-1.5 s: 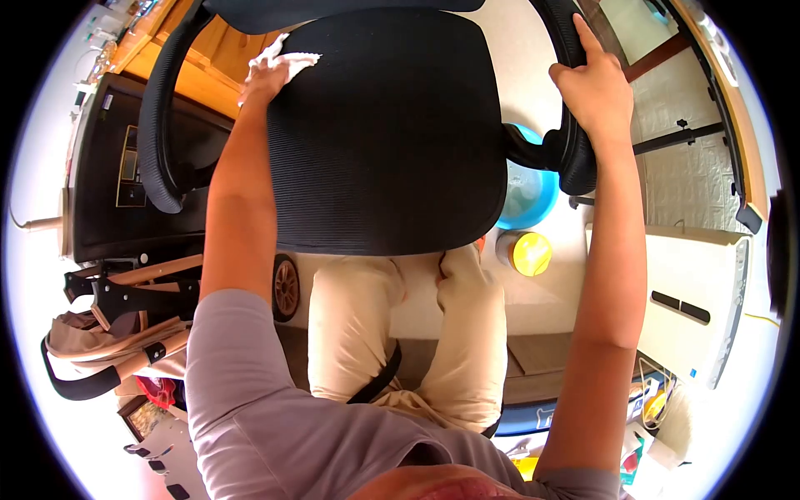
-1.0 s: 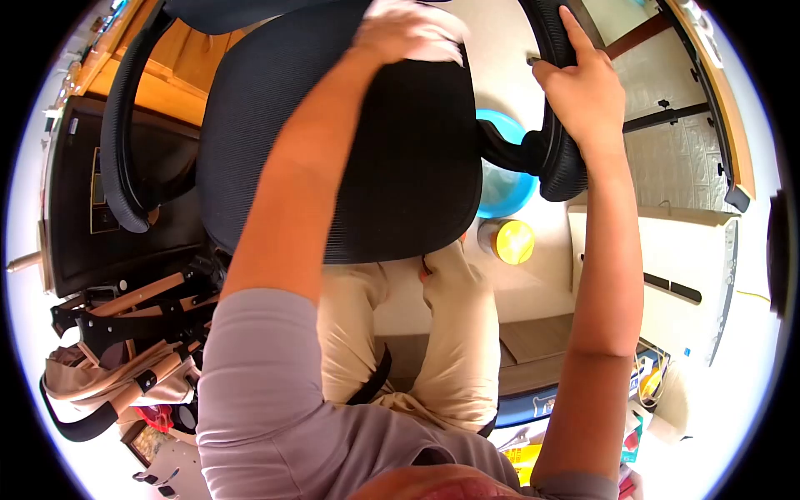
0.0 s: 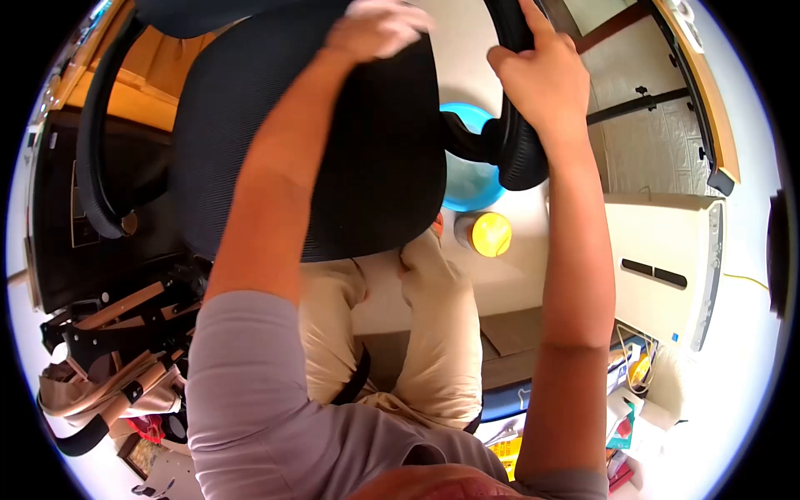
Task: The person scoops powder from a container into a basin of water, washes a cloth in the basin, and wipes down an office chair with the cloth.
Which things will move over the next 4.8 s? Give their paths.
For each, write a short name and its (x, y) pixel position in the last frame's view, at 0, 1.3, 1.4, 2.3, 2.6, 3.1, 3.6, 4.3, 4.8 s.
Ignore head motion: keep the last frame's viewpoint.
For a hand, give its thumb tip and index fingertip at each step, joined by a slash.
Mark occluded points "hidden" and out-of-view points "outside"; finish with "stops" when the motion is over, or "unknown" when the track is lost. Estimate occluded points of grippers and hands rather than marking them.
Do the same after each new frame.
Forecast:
white cloth: (395, 21) (390, 135) (404, 93) (416, 148) (335, 214) (360, 136) (188, 175) (236, 160) (313, 143)
black office chair: (335, 125) (302, 144) (312, 142) (310, 150) (297, 172) (276, 173) (289, 174) (290, 172) (263, 162)
left hand: (409, 42)/(418, 39) (402, 182)/(402, 149) (426, 135)/(420, 103) (415, 183)/(406, 169) (331, 255)/(326, 229) (391, 176)/(385, 156) (201, 190)/(182, 172) (257, 180)/(240, 159) (351, 160)/(341, 138)
right hand: (510, 52)/(532, 3) (514, 71)/(541, 17) (515, 71)/(542, 20) (513, 82)/(543, 27) (513, 87)/(548, 31) (505, 86)/(543, 30) (506, 97)/(545, 37) (504, 91)/(541, 33) (499, 81)/(535, 24)

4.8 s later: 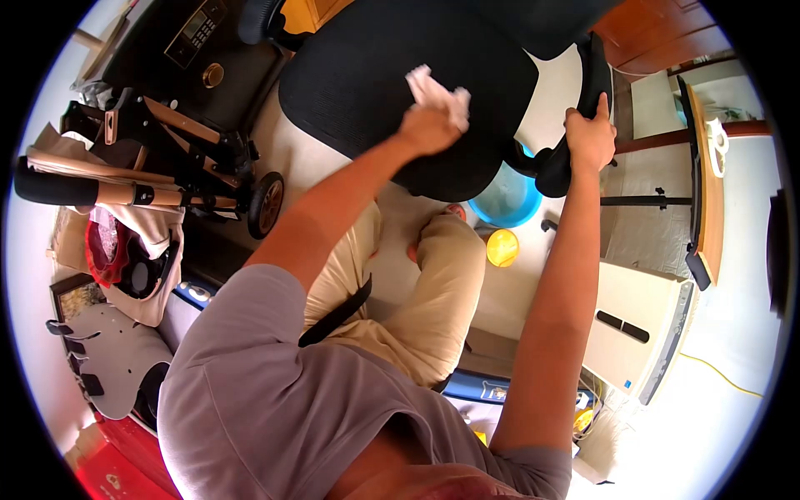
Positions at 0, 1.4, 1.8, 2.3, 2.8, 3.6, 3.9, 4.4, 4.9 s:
white cloth: (439, 96) (290, 87) (314, 91) (443, 166) (396, 108) (436, 132) (406, 118) (407, 139) (451, 166)
black office chair: (412, 82) (413, 88) (414, 88) (414, 94) (453, 109) (433, 99) (437, 107) stops
left hand: (460, 119)/(455, 105) (302, 97)/(289, 79) (345, 101)/(336, 89) (468, 207)/(475, 183) (365, 69)/(378, 75) (418, 148)/(435, 131) (409, 141)/(395, 131) (398, 138)/(406, 126) (444, 183)/(448, 171)

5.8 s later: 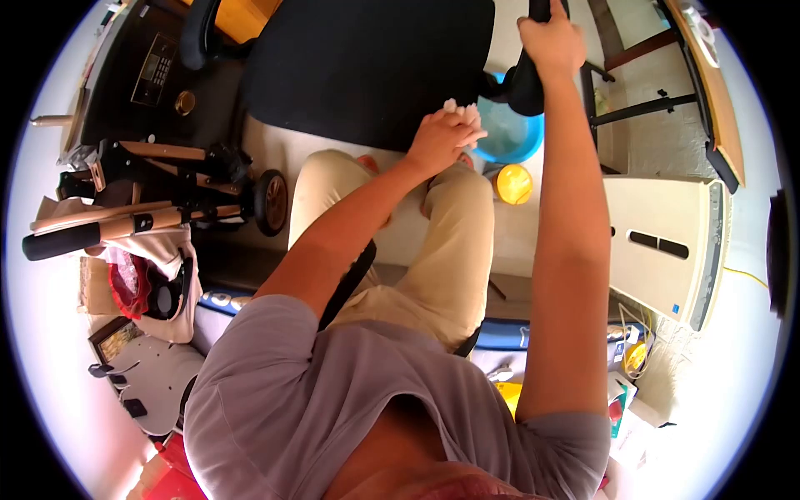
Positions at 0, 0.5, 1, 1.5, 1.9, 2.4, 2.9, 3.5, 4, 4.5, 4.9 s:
white cloth: (465, 119) (295, 13) (424, 64) (332, 78) (305, 93) (275, 65) (397, 178) (425, 190) (464, 162) (257, 218) (392, 167)
black office chair: (375, 57) (384, 28) (361, 19) (398, 5) (399, 11) (411, 55) (393, 77) (375, 84) (375, 89) (383, 101) (381, 73)
left hand: (465, 137)/(477, 133) (316, 10)/(307, 9) (427, 83)/(431, 67) (343, 107)/(346, 89) (302, 139)/(307, 129) (259, 56)/(280, 45) (375, 196)/(408, 169) (379, 235)/(420, 211) (450, 197)/(485, 174) (253, 254)/(262, 227) (415, 201)/(425, 159)
right hand: (527, 22)/outside (521, 27)/(551, 5) (466, 48)/(511, 22) (516, 25)/(579, 18) outside (515, 60)/(552, 35) (523, 68)/(559, 47) (526, 75)/(553, 50) (515, 81)/(561, 60) (515, 83)/(556, 58) (510, 80)/(570, 59)

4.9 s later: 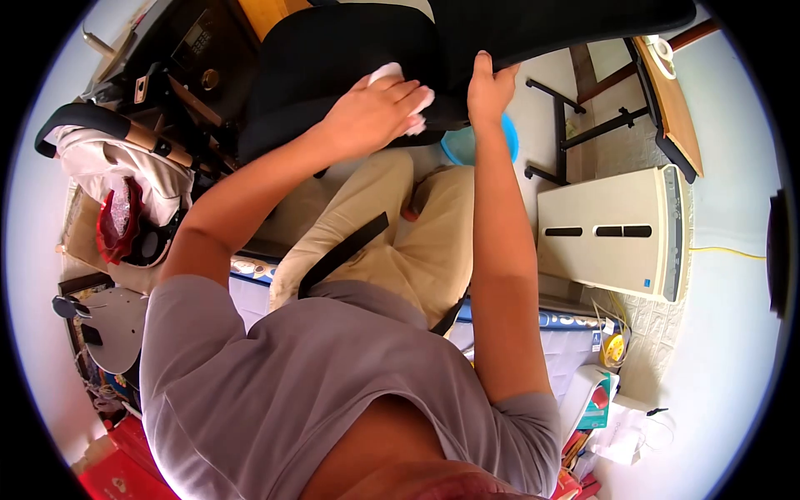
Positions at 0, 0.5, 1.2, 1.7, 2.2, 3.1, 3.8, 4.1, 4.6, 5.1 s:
white cloth: (402, 92) (418, 110) (447, 34) outside outside outside (514, 3) (513, 19) outside outside
black office chair: (400, 47) (395, 54) (416, 5) (454, 44) (456, 23) (459, 21) outside (425, 20) outside (459, 6)
left hand: (415, 118)/(425, 90) (403, 152)/(417, 125) (441, 15)/(454, 26) outside/(488, 4) outside outside (510, 22)/(529, 7) (509, 55)/(533, 25) outside outside
right hand: (481, 54)/(521, 46) (482, 54)/(521, 44) (478, 52)/(509, 42) (476, 54)/(494, 50) (477, 55)/(489, 53) (480, 50)/(494, 48) (497, 37)/(513, 29) outside outside (615, 4)/outside

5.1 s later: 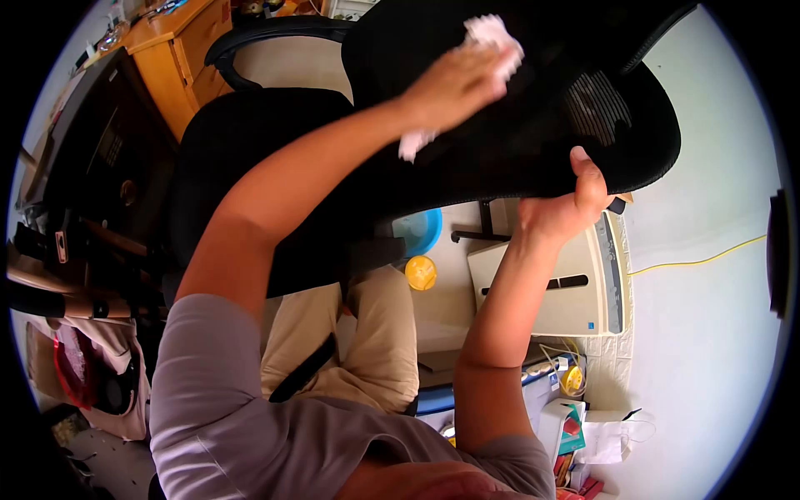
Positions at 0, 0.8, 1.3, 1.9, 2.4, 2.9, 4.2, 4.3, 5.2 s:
white cloth: (488, 50) (292, 245) (414, 271) (427, 148) (416, 67) (478, 75) (348, 167) (351, 129) (377, 111)
black office chair: (388, 169) (412, 259) (445, 214) (339, 159) (285, 139) (290, 149) (296, 137) (275, 129) (321, 139)
left hand: (501, 91)/(510, 50) (274, 212)/(293, 157) (419, 263)/(390, 219) (304, 251)/(297, 239) (232, 267)/(220, 208) (258, 263)/(247, 238) (243, 252)/(233, 209) (221, 250)/(214, 198) (270, 238)/(253, 208)
right hand: (581, 154)/(600, 124) (413, 268)/(542, 213) (433, 288)/(431, 262) (391, 177)/(381, 160) (387, 93)/(388, 71) (451, 70)/(453, 64) (341, 145)/(296, 144) (351, 115)/(324, 122) (367, 97)/(328, 99)

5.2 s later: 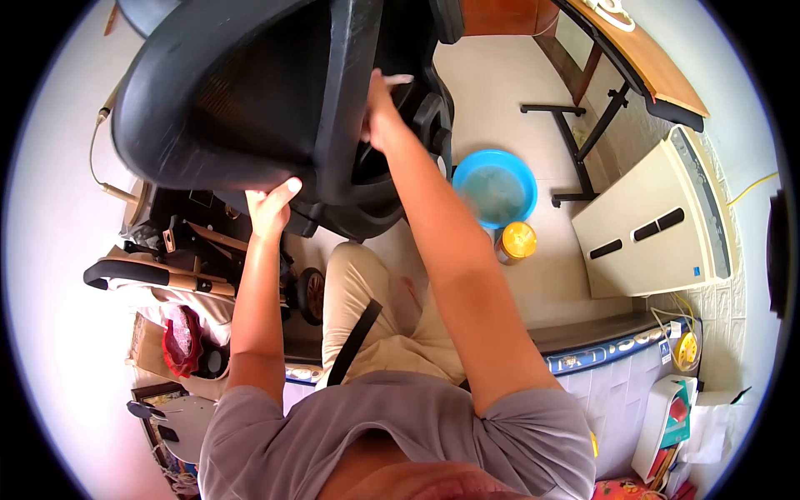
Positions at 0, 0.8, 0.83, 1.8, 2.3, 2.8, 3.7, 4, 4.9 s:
white cloth: (392, 81) (422, 135) (425, 139) (334, 64) (344, 32) (310, 181) (290, 151) (276, 138) (379, 48)
black office chair: (312, 106) (317, 137) (317, 138) (320, 135) (318, 130) (315, 109) (270, 130) (275, 114) (292, 108)
left hand: (294, 181)/(280, 163) (285, 178)/(286, 150) (286, 180)/(287, 150) (304, 169)/(328, 135) (302, 166)/(320, 136) (238, 196)/(247, 166) (186, 191)/(165, 180) (187, 191)/(166, 180) (196, 184)/(174, 177)
right hand: (377, 73)/(351, 86) (490, 132)/(451, 99) (489, 135)/(447, 102) (336, 111)/(306, 119) (342, 44)/(312, 38) (337, 187)/(333, 175) (277, 182)/(266, 174) (276, 144)/(257, 131) (349, 44)/(373, 29)

